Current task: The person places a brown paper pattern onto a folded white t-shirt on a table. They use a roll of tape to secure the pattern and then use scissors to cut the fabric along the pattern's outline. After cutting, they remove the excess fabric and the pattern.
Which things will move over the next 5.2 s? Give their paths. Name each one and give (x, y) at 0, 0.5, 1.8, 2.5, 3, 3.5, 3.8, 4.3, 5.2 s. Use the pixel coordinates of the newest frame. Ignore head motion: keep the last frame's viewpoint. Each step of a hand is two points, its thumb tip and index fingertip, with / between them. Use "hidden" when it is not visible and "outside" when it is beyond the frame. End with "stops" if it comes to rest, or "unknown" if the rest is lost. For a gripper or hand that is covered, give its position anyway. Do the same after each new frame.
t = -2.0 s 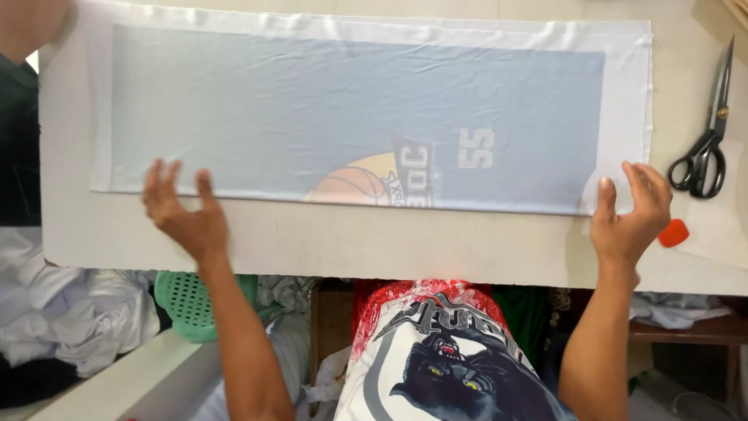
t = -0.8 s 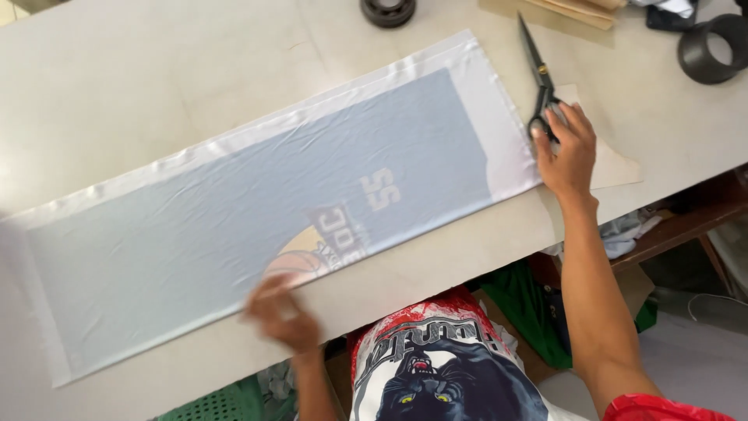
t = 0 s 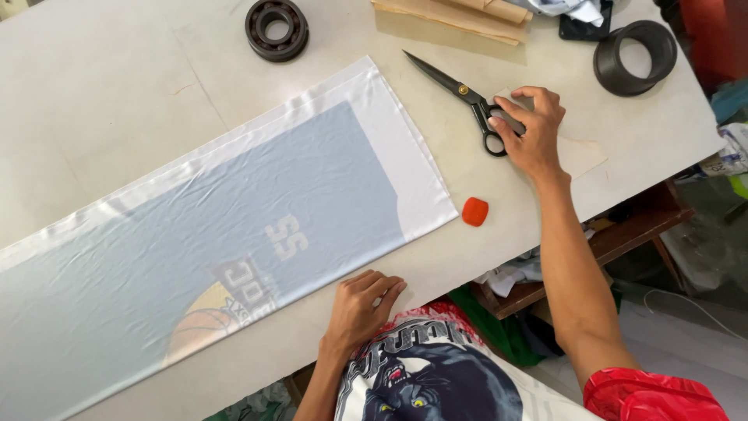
black tailor's scissors: (477, 103) (492, 119) stops
brown paper pattern marked M M: (456, 14) (456, 14) hidden hidden hidden (328, 162) (171, 262) (199, 254) (206, 265)
left hand: (404, 286)/(403, 288) (398, 282)/(399, 278) (387, 276)/(389, 273) (370, 139)/(321, 97) unknown
right hand: (491, 118)/(494, 103) (513, 78)/(518, 68) unknown

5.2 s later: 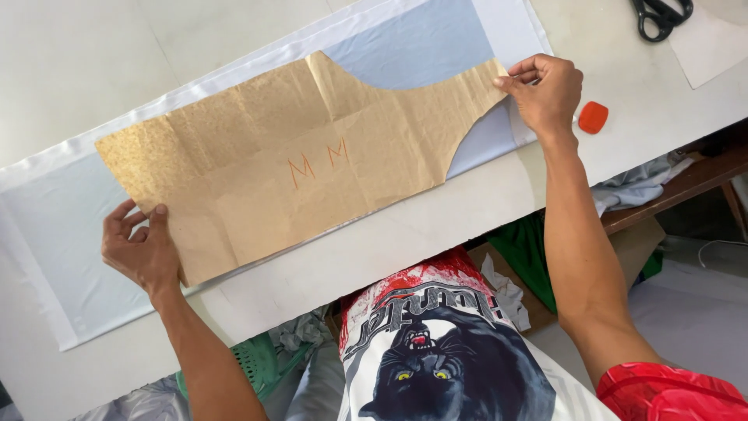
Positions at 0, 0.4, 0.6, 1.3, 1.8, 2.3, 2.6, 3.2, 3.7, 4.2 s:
left hand: (160, 207)/(136, 203) (154, 208)/(136, 206) (155, 214)/(139, 214) (161, 220)/(147, 219) (161, 217)/(147, 218) (162, 214)/(149, 217) (162, 217)/(146, 217) (423, 139)/(415, 119) (474, 97)/(488, 82) (480, 100)/(489, 84)
right hand: (492, 80)/(510, 78) (494, 72)/(506, 74) (491, 71)/(504, 75) (487, 76)/(503, 79) (487, 78)/(507, 84) (491, 76)/(507, 85) (496, 71)/(507, 80) (486, 90)/(496, 93) (495, 79)/(507, 87) (508, 87)/(507, 77)

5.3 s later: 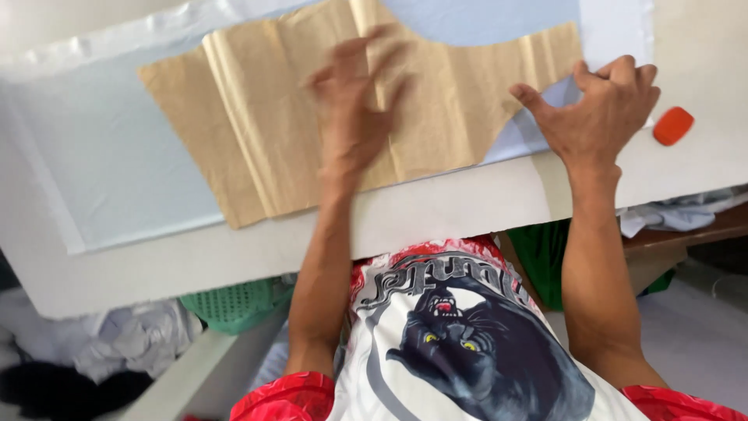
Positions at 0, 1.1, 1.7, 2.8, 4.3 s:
left hand: (409, 80)/(406, 48) (183, 174)/(178, 186) (191, 175)/(184, 184) (187, 175)/(178, 185) (268, 186)/(230, 130)
right hand: (513, 90)/(578, 61) (483, 122)/(580, 61) (494, 112)/(596, 57) (494, 112)/(587, 64) (489, 126)/(586, 66)

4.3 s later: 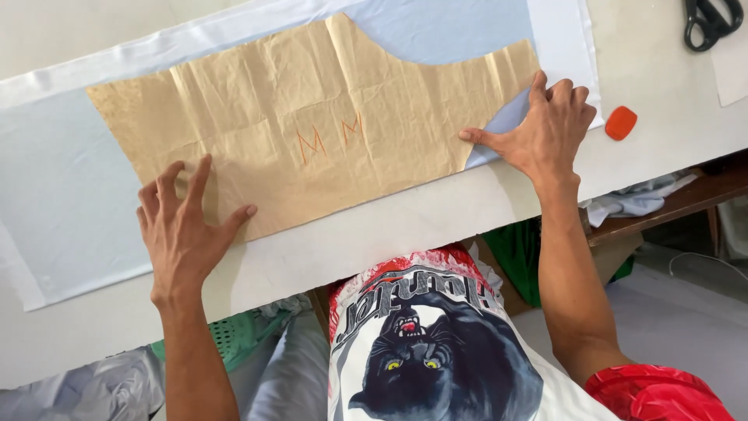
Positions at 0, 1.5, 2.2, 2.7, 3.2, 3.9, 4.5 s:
brown paper pattern marked M M: (321, 131) (318, 127) (315, 128) (316, 129) (305, 128) (294, 132) (313, 118)
black ball bearing weight: hidden hidden hidden hidden outside (321, 132) (329, 119)
left hand: (253, 212)/(209, 159) (288, 195)/(221, 147) (287, 197)/(221, 149) (289, 198)/(220, 149) (289, 197)/(220, 151) (293, 201)/(223, 151) (288, 197)/(218, 145)
right hand: (462, 136)/(541, 77) (476, 120)/(538, 77) (516, 12)/outside unknown

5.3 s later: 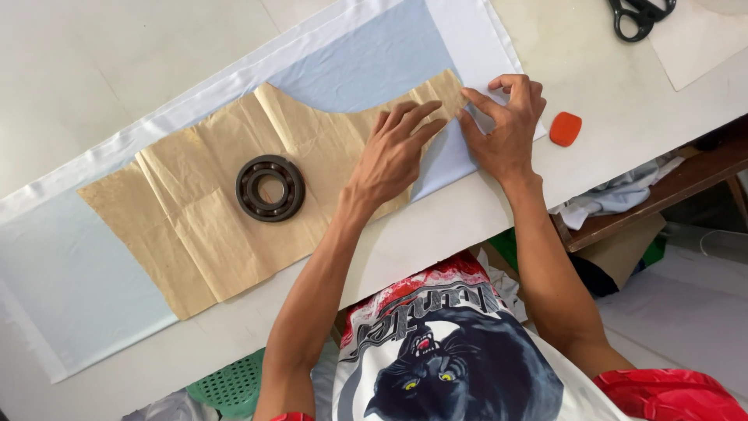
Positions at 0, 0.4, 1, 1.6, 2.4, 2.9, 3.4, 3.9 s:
brown paper pattern marked M M: (269, 187) (271, 178) (276, 181) (270, 182) (292, 164) (285, 162) (290, 157) (287, 163)
left hand: (407, 144)/(440, 124) (421, 134)/(452, 110) (420, 137)/(453, 108) (422, 132)/(450, 107) (393, 195)/(447, 112) stops
right hand: (457, 107)/(463, 93) (481, 105)/(484, 93) (480, 132)/(476, 125) (409, 211)/(403, 201) (413, 212)/(409, 202) (416, 209)/(413, 203) (497, 181)/(493, 174) (516, 168)/(513, 160)

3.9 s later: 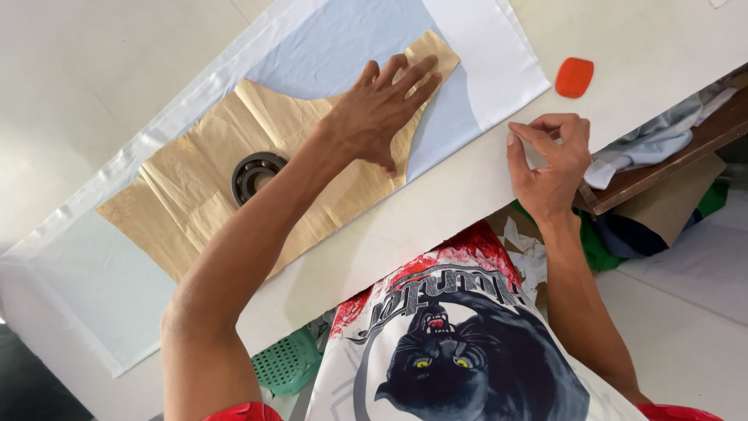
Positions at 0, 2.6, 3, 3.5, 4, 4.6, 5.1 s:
black tailor's scissors: hidden (374, 278) (369, 266) (371, 255) (373, 256) (374, 250) (376, 242)
brown paper pattern marked M M: (275, 158) (286, 184) (281, 184) (275, 186) (284, 185) stops
left hand: (391, 179)/(436, 78) (389, 176)/(417, 98) (389, 174)/(417, 102) (390, 174)/(396, 122) (392, 173)/(401, 116) (391, 173)/(398, 116) (391, 175)/(407, 110)
right hand: (514, 131)/(510, 122) (382, 315)/(404, 279) (373, 309)/(397, 276) (370, 301)/(396, 272) (373, 300)/(398, 270) (370, 294)/(397, 263) (369, 286)/(397, 257)

